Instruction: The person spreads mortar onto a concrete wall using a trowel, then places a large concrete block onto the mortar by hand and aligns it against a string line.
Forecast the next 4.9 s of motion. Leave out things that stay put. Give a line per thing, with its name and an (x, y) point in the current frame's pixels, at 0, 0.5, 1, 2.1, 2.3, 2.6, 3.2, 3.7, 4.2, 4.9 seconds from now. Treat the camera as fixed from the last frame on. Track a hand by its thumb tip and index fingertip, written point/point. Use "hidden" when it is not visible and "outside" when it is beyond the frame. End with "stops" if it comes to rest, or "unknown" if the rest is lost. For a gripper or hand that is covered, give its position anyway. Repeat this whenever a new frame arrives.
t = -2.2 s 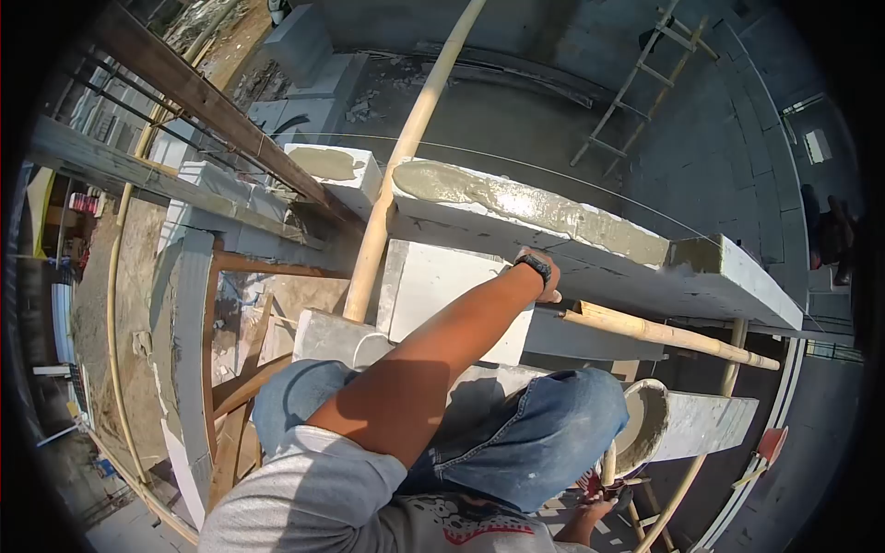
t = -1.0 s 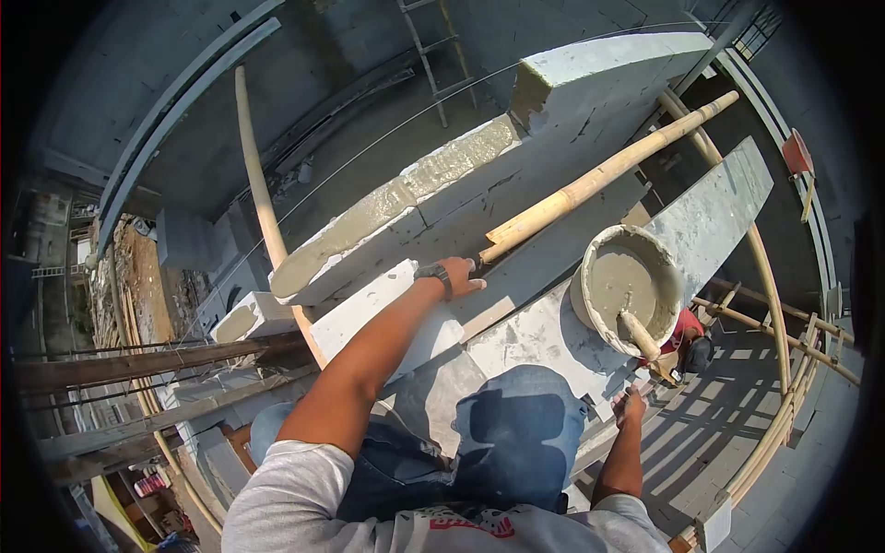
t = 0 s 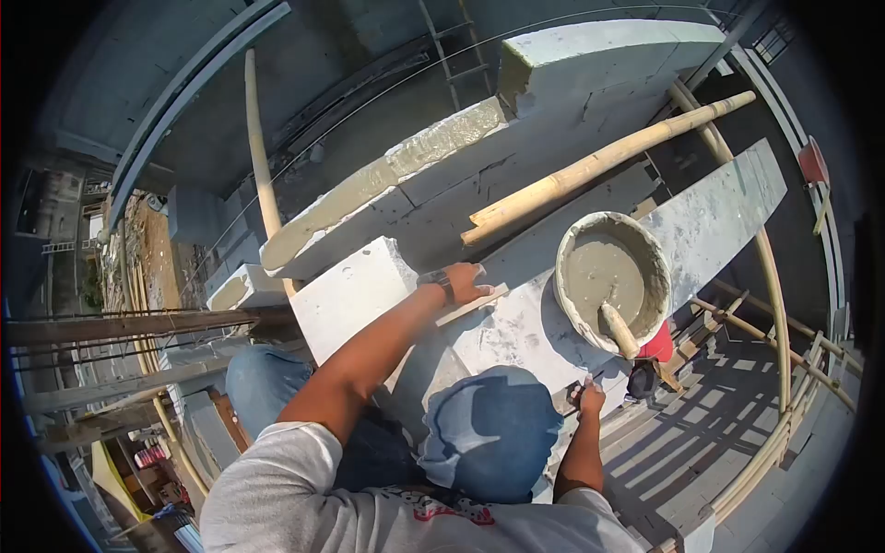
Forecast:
large light-grey concrete block: hidden (648, 383) (659, 384) (706, 463) (767, 464) (767, 351) (363, 218) (320, 303) (294, 300) (247, 81)
left hand: (492, 291)/(479, 273) (494, 314)/(488, 293) (505, 333)/(497, 320) (563, 293)/(567, 258) (593, 421)/(659, 336) (512, 401)/(582, 251) (241, 345)/(186, 249) (277, 353)/(243, 297) (254, 353)/(223, 285) (192, 135)/(158, 79)
right hand: (587, 376)/(582, 382) (593, 394)/(588, 405) (631, 434)/(672, 411) (732, 529)/(811, 453) unknown

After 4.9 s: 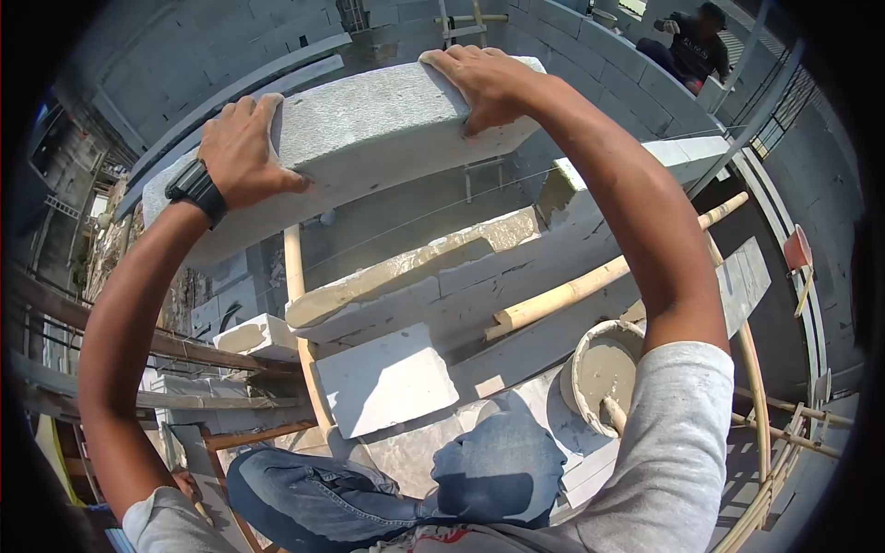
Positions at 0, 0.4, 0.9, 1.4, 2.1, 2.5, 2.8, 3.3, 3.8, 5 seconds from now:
large light-grey concrete block: (353, 145) (411, 209) (441, 227) (447, 232) (459, 230) (434, 249) (414, 247) (425, 253) (433, 261) (424, 267)
left hand: (297, 180)/(273, 100) (369, 243)/(352, 184) (405, 251)/(390, 196) (408, 258)/(393, 204) (409, 239)/(388, 189) (323, 346)/(316, 332) (337, 321)/(314, 274) (347, 307)/(344, 285) (338, 310)/(338, 300) (339, 298)/(331, 275)
right hand: (476, 136)/(425, 60) (488, 206)/(451, 155) (519, 222)/(485, 177) (523, 223)/(486, 179) (568, 121)/(577, 114) (556, 220)/(548, 170) (557, 217)/(542, 164) (553, 214)/(545, 164) (563, 216)/(556, 165) (568, 217)/(558, 169)

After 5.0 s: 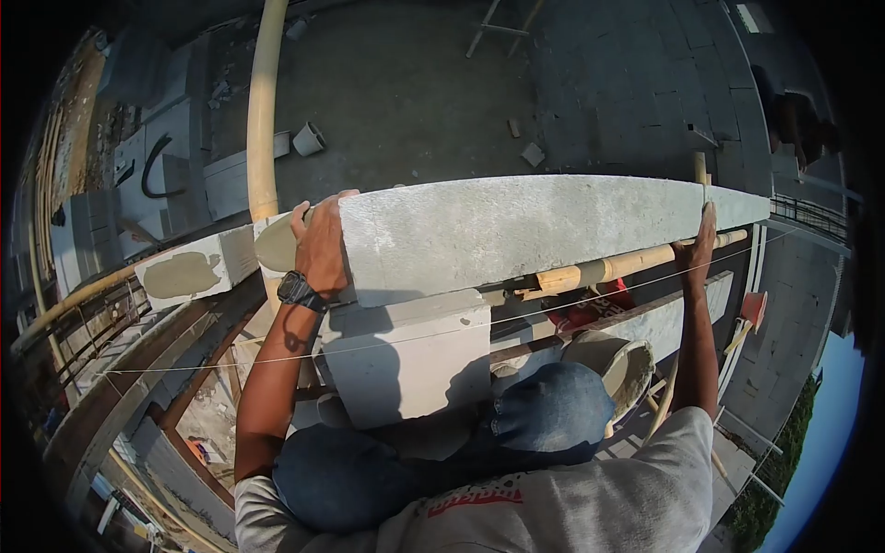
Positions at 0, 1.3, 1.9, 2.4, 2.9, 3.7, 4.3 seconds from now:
right hand: (673, 237)/(707, 204) (675, 240)/(708, 205) (674, 238)/(710, 208) (677, 240)/(720, 209) (693, 235)/(716, 207) stops

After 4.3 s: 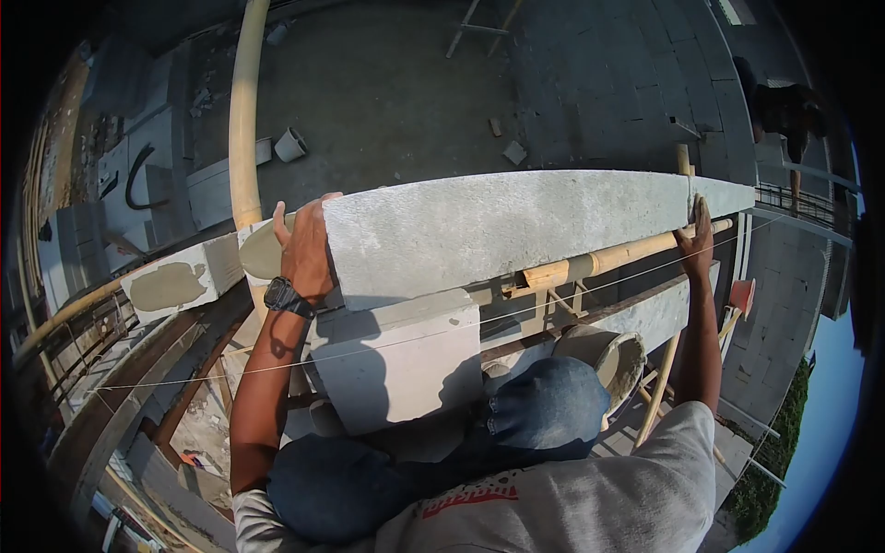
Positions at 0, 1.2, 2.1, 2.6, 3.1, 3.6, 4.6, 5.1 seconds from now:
large light-grey concrete block: (507, 228) (516, 202) (544, 217) (542, 217) (536, 215) (538, 220) (502, 190) (503, 189)
left hand: (344, 243)/(339, 198) (329, 182)/(318, 172) (277, 166)/(303, 144) (293, 172)/(283, 148) (295, 164)/(304, 145) (273, 157)/(280, 136) (348, 257)/(336, 223) (353, 255)/(343, 224)
right hand: (678, 230)/(702, 197) (690, 218)/(697, 197) (690, 217)/(702, 198) (691, 225)/(701, 199) (680, 225)/(700, 200) (678, 226)/(700, 200) (534, 229)/(530, 214) (529, 226)/(526, 214)

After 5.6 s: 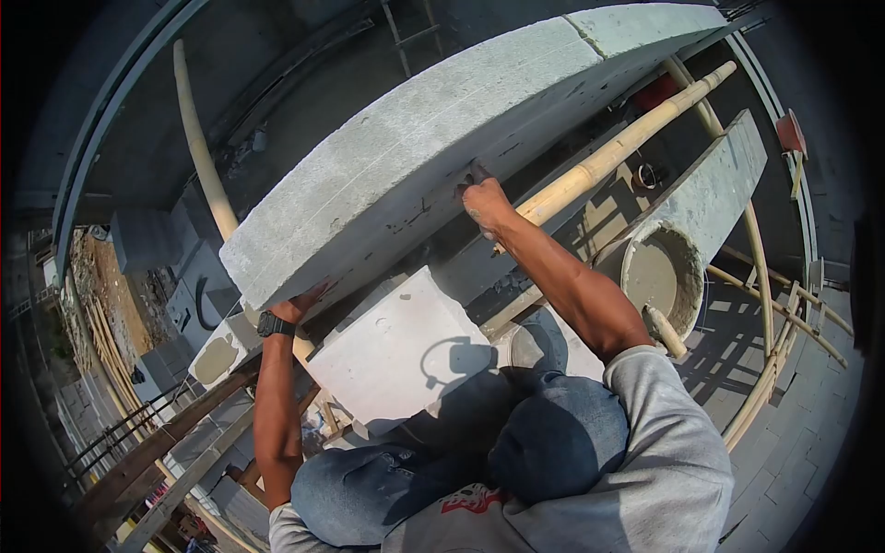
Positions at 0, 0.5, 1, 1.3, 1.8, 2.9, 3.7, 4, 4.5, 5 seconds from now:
large light-grey concrete block: (412, 163) (412, 159) (413, 159) (420, 165) (415, 163) (417, 166) (412, 165) (413, 162) (413, 163) (411, 143)
left hand: (325, 283)/(308, 264) (325, 284)/(308, 263) (330, 284)/(309, 261) (330, 287)/(305, 256) (270, 286)/(252, 264) (242, 244)/(255, 223) (243, 249)/(259, 226) (246, 251)/(262, 229) (232, 260)/(244, 236) (322, 331)/(319, 326)
right hand: (462, 186)/(462, 182) (508, 166)/(492, 176) (505, 165)/(498, 169) (542, 137)/(542, 135) (506, 75)/(510, 52) (506, 76)/(510, 52) (506, 76)/(516, 55) (507, 74)/(516, 52) (495, 88)/(512, 60) (558, 233)/(564, 211)

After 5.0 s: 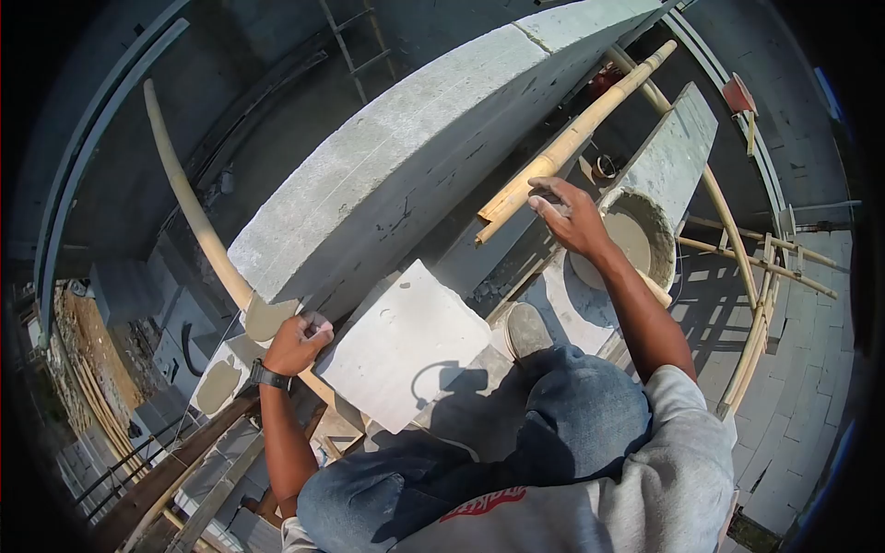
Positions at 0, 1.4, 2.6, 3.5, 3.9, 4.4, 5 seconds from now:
round mortar bucket: (629, 243) (620, 246) (622, 297) stops
left hand: (328, 331)/(323, 328) (616, 279)/(601, 275) (571, 351)/(567, 332) (527, 343)/(523, 320) (527, 347)/(521, 324) (527, 342)/(524, 318) (532, 331)/(526, 308)
right hand: (535, 200)/(536, 183) (629, 312)/(617, 301) (679, 302)/(664, 295) (660, 303)/(645, 300) stops

